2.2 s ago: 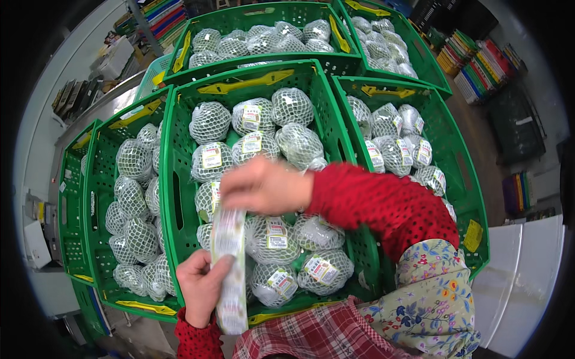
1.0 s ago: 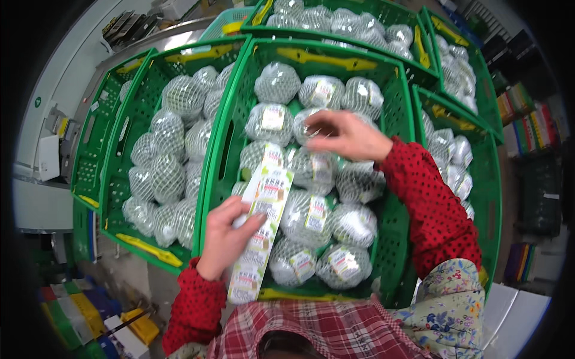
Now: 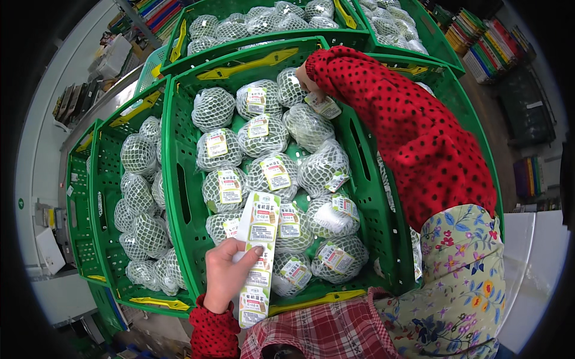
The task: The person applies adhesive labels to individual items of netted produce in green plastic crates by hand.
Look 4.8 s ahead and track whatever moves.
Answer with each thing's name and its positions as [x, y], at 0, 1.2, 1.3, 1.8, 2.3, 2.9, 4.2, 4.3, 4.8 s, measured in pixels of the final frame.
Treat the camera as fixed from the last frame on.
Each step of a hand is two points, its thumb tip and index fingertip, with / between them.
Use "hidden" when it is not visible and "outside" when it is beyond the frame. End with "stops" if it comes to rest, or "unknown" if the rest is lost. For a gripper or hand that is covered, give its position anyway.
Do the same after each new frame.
strip of printed adhesive labels: [258, 258] [265, 264] [265, 263] [244, 269] [230, 257] [220, 255] hidden hidden [133, 315]
printed adhesive label: [264, 215] [275, 218] [276, 218] [242, 224] [228, 90] hidden hidden hidden hidden
printed adhesive label: hidden hidden hidden hidden [222, 214] [212, 210] [164, 267] [166, 270] [157, 279]
left hand: [257, 252]/[251, 252] [264, 256]/[257, 256] [264, 254]/[258, 255] [232, 244]/[226, 240] [229, 252]/[226, 255] [223, 247]/[217, 256] unknown
right hand: [324, 97]/[320, 88] [294, 139]/[299, 108] [304, 138]/[306, 109] [248, 224]/[239, 207] [228, 89]/[224, 77] [223, 107]/[222, 105] [163, 269]/[157, 254] [166, 271]/[156, 253] [124, 306]/[123, 296]

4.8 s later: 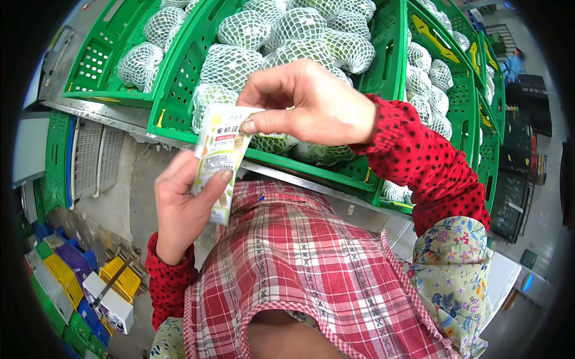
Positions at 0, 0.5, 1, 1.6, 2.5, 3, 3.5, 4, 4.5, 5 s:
strip of printed adhesive labels: [218, 162] [245, 145] [183, 138] [182, 130] [147, 138] [223, 135] [208, 145] [212, 139] [220, 138] [226, 131]
pear-shaped produce in white net: [322, 151] [322, 151] [322, 151] [322, 151] [322, 151] hidden hidden hidden hidden [345, 147]
printed adhesive label: [269, 122] [277, 122] [289, 124] stops
printed adhesive label: [225, 139] [266, 68] [332, 104] [308, 124] [246, 88] [253, 76] [245, 91] [231, 109] [229, 103] hidden
printed adhesive label: hidden [249, 136] [181, 127] [180, 119] [144, 132] hidden hidden hidden hidden hidden
left hand: [221, 176]/[217, 159] [236, 166]/[234, 156] [191, 161]/[188, 148] [192, 158]/[188, 142] [164, 160]/[157, 143] [205, 141]/[221, 126] [199, 148]/[197, 144] [204, 153]/[195, 154] [204, 152]/[205, 144] [210, 139]/[211, 137]
right hand: [248, 130]/[242, 113] [322, 32]/[314, 24] [341, 100]/[345, 100] [317, 123]/[319, 118] [259, 81]/[265, 84] [264, 77]/[264, 80] [241, 88]/[244, 91] [218, 120]/[243, 115] [217, 118]/[241, 115] [337, 116]/[358, 110]

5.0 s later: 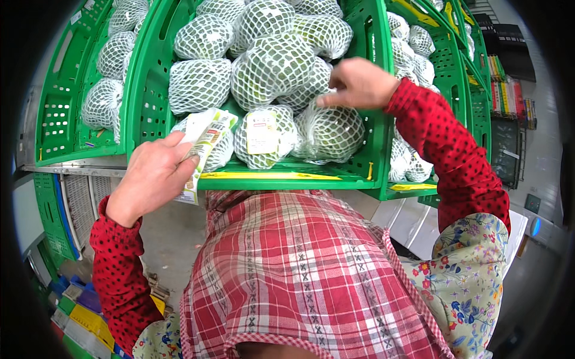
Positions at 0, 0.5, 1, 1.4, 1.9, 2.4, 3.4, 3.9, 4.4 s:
strip of printed adhesive labels: [203, 148] [201, 141] [202, 142] [206, 137] [201, 144] [186, 148] [234, 152] [190, 177] [228, 180]
pear-shaped produce in white net: [329, 132] [315, 136] [323, 124] [324, 122] [319, 119] [315, 138] stops
printed adhesive label: hidden hidden hidden hidden hidden hidden [239, 25] [299, 104] [303, 112]
printed adhesive label: hidden hidden hidden hidden hidden hidden [232, 132] [181, 159] [234, 155]
left hand: [189, 161]/[190, 158] [189, 152]/[191, 149] [189, 153]/[188, 151] [190, 149]/[192, 143] [188, 156]/[188, 152] [183, 161]/[187, 150] [236, 194]/[231, 177] [207, 207]/[204, 194] [232, 202]/[221, 200]
right hand: [314, 104]/[335, 92] [312, 127]/[317, 105] [322, 123]/[312, 89] [322, 113]/[315, 88] [332, 144]/[318, 97] [357, 96]/[358, 77] outside [291, 103]/[270, 97] [252, 158]/[235, 131]

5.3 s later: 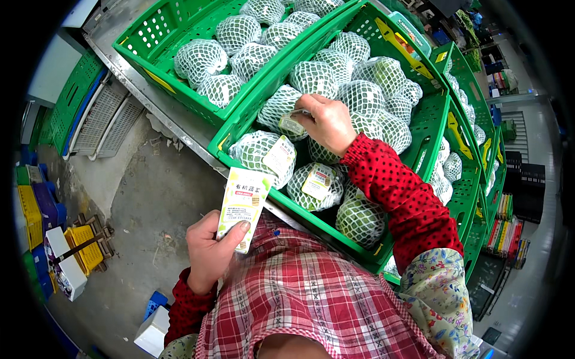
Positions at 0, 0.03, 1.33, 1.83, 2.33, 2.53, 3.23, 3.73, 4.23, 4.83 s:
strip of printed adhesive labels: [243, 205] [245, 205] [286, 183] [256, 172] [256, 142] [281, 170] [283, 173] [290, 176] [213, 173] [110, 147]
green produce in white net: [361, 99] [361, 99] [361, 99] [361, 99] [361, 99] [361, 99] [352, 100] [372, 97] outside [126, 39]
printed adhesive label: [292, 124] [292, 124] hidden [297, 111] stops
printed adhesive label: [244, 196] [247, 195] [295, 165] [319, 75] [316, 74] [316, 74] [316, 74] [316, 74] hidden hidden
printed adhesive label: hidden hidden hidden [259, 163] [261, 130] [284, 159] [283, 173] [290, 176] [213, 173] [110, 147]
left hand: [244, 223]/[240, 226] [246, 224]/[241, 225] [258, 202]/[257, 196] [254, 189]/[252, 181] [253, 159]/[251, 151] [277, 162]/[276, 149] [283, 166]/[268, 169] [293, 172]/[276, 172] [220, 168]/[203, 172] [110, 143]/[112, 142]
right hand: [297, 117]/[300, 109] [296, 118]/[299, 110] [327, 137]/[326, 124] [317, 73]/[328, 64] [293, 106]/[291, 86] [294, 164]/[288, 143] [342, 97]/[378, 91] [371, 92]/[403, 85] outside [129, 35]/[147, 28]

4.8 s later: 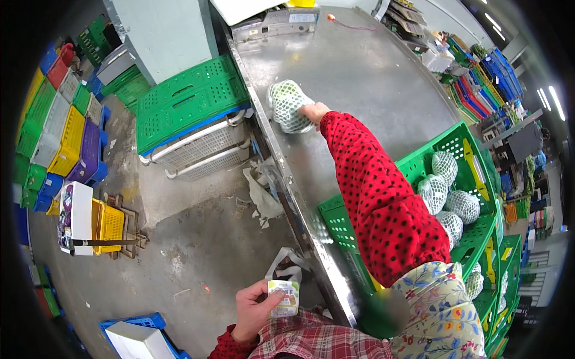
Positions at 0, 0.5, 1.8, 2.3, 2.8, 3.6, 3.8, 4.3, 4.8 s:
strip of printed adhesive labels: [283, 298] [280, 273] [294, 283] [293, 277] [364, 302] [366, 331] [367, 332] [383, 316] [275, 294]
large green produce in white net: [431, 325] [431, 325] [367, 73] [343, 105] stops
pale green produce in white net: hidden hidden hidden hidden [471, 273] [462, 257] [464, 258] [509, 222] [373, 86]
printed adhesive label: [283, 298] [243, 258] [278, 282] [272, 279] [295, 280] [297, 302] [304, 304] [346, 300] [267, 296]
left hand: [284, 293]/[285, 291] [275, 261]/[282, 257] [292, 279]/[292, 282] [287, 275]/[291, 270] [364, 297]/[362, 299] [366, 328]/[363, 329] [364, 329]/[365, 330] [383, 315]/[380, 316] [276, 289]/[277, 289]
right hand: [298, 106]/[316, 110] [468, 261]/[475, 250] [372, 97]/[391, 67] [436, 126]/[447, 95] [473, 274]/[474, 271] [457, 266]/[460, 263] [464, 264]/[467, 262] [507, 238]/[525, 207] [371, 98]/[389, 83]

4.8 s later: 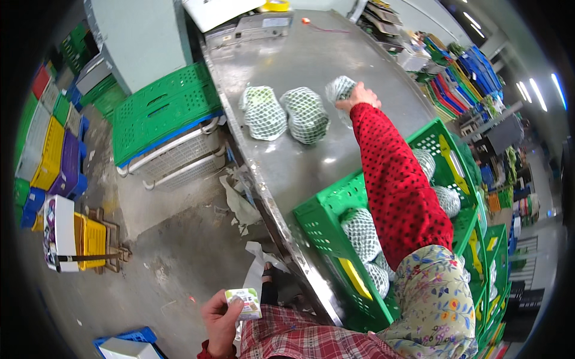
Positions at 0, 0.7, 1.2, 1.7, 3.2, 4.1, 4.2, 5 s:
strip of printed adhesive labels: [243, 303] [371, 334] [399, 353] [392, 348] [370, 327] [294, 297] [320, 313] [392, 358]
pale green produce in white net: [343, 93] [343, 117] [343, 117] [343, 117] [343, 117] [343, 117] [343, 117] hidden
oblong green produce in white net: [434, 310] [434, 310] [434, 310] [434, 310] [462, 211] [296, 184] [296, 184] hidden
printed adhesive label: [243, 303] [385, 337] [464, 350] [431, 339] [419, 340] stops
left hand: [243, 298]/[245, 299] [361, 334]/[361, 329] outside [380, 358]/[379, 356] [357, 344]/[354, 339] [274, 303]/[276, 298] [294, 314]/[297, 309] [382, 358]/[391, 358]
right hand: [341, 105]/[361, 89] [378, 346]/[384, 334] [452, 329]/[452, 326] [415, 329]/[428, 325] [486, 211]/[475, 204] [331, 281]/[328, 249] [338, 314]/[340, 294] outside/[401, 353]

